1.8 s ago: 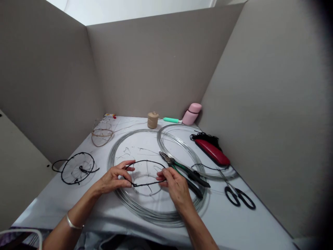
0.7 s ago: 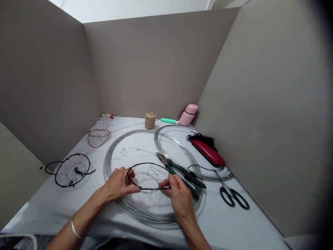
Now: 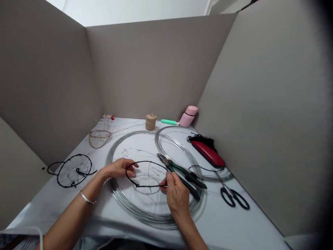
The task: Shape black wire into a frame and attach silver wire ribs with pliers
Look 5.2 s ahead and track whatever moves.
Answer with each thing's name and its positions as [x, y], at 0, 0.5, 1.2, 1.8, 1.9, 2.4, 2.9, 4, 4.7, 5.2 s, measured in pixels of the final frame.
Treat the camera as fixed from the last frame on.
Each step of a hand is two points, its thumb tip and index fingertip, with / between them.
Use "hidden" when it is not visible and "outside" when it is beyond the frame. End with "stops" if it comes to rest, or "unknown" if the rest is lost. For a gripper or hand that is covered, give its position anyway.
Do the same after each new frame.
wire basket frame with black rim and silver ribs: [148, 176] [148, 178] [144, 172] [146, 169] [145, 171] [142, 171] [143, 168] [143, 170] stops
left hand: [135, 176]/[138, 169] [137, 172]/[133, 176] [127, 167]/[131, 167] [139, 156]/[131, 163] [139, 156]/[131, 163] [133, 156]/[129, 160] [133, 154]/[132, 156] [133, 156]/[132, 159] [135, 155]/[133, 157] [136, 154]/[134, 157]

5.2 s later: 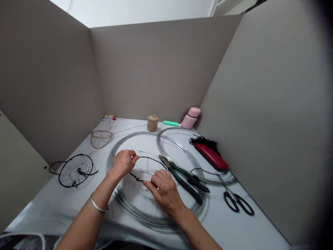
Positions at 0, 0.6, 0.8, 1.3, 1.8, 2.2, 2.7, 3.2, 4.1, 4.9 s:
wire basket frame with black rim and silver ribs: [148, 172] [147, 170] [147, 170] [143, 176] [145, 174] [147, 165] [146, 158] [143, 166] [141, 165] [140, 166]
left hand: [138, 156]/[136, 159] [137, 156]/[136, 159] [137, 157]/[136, 160] [120, 156]/[130, 156] [127, 162]/[130, 158] [118, 166]/[118, 162] [133, 158]/[129, 149] [124, 157]/[129, 157] [126, 158]/[129, 160] [119, 157]/[122, 153]
right hand: [145, 179]/[152, 187] [138, 179]/[145, 185] [139, 180]/[146, 186] [168, 180]/[169, 171] [162, 168]/[157, 175] [165, 164]/[161, 172] [163, 167]/[158, 175] [163, 169]/[156, 178] [162, 166]/[155, 169] [164, 166]/[160, 165]

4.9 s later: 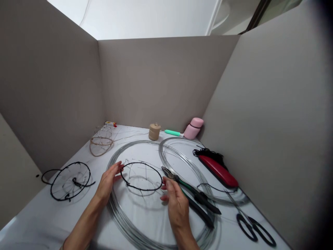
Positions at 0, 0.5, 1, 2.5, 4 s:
left hand: [119, 167]/[122, 162] [124, 168]/[129, 171] [120, 165]/[122, 165] [144, 189]/[140, 187] [142, 185]/[141, 184]
right hand: [169, 180]/[163, 178] [163, 177]/[157, 180] [170, 184]/[169, 182] [161, 190]/[160, 178] [152, 181]/[151, 185]

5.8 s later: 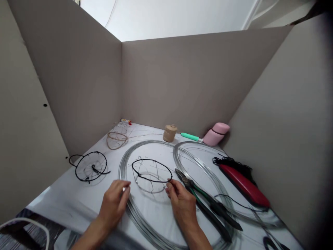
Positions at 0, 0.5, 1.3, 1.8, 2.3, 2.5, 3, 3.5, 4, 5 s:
wire basket frame with black rim and silver ribs: [151, 174] [153, 176] [147, 158] [177, 182] [178, 184] [178, 182] [159, 180] [153, 171] [153, 169] [152, 166]
left hand: [128, 189]/[133, 185] [135, 174]/[139, 172] [142, 165]/[141, 165] [160, 178]/[161, 178] [157, 181]/[162, 182] [157, 181]/[161, 178] [159, 203]/[165, 178] [151, 187]/[168, 183] [147, 188]/[163, 186] [146, 154]/[147, 157]
right hand: [169, 183]/[167, 181] [171, 184]/[169, 182] [165, 186]/[163, 192] [166, 183]/[162, 191] [165, 187]/[165, 197] [165, 188]/[165, 198] [156, 197]/[157, 210] [152, 198]/[151, 209] [166, 178]/[164, 183] [164, 159]/[157, 172]

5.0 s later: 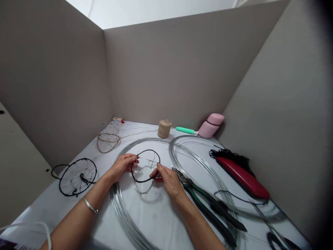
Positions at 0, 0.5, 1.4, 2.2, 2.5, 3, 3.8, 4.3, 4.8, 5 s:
wire basket frame with black rim and silver ribs: [145, 169] [146, 170] [145, 172] [150, 180] [144, 175] [143, 175] [145, 173] stops
left hand: [138, 156]/[139, 158] [138, 156]/[140, 159] [136, 156]/[140, 163] [137, 173]/[138, 175] [136, 171]/[136, 175] [135, 172]/[136, 174] [135, 173]/[137, 174] [133, 158]/[135, 156] [150, 152]/[152, 158] [151, 152]/[153, 158]
right hand: [157, 161]/[152, 175] [156, 161]/[151, 175] [158, 163]/[152, 177] [164, 166]/[155, 174] [159, 170]/[153, 174] [155, 167]/[153, 176] [158, 165]/[155, 174] stops

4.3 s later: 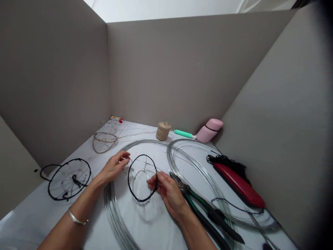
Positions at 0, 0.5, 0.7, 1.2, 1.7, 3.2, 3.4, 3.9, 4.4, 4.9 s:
wire basket frame with black rim and silver ribs: [142, 179] [144, 178] [144, 178] [144, 177] [148, 175] [143, 169] stops
left hand: [130, 160]/[133, 158] [149, 155]/[151, 160] [150, 154]/[152, 161] [148, 154]/[151, 160] [150, 155]/[151, 161] [140, 146]/[145, 152] [140, 148]/[146, 152] [132, 162]/[137, 159] [135, 155]/[132, 168] [132, 151]/[131, 162]
right hand: [157, 171]/[154, 179] [158, 171]/[155, 178] [158, 170]/[155, 178] [159, 168]/[156, 176] [165, 165]/[160, 171] [142, 182]/[144, 192] [143, 181]/[144, 191] [146, 185]/[146, 194] stops

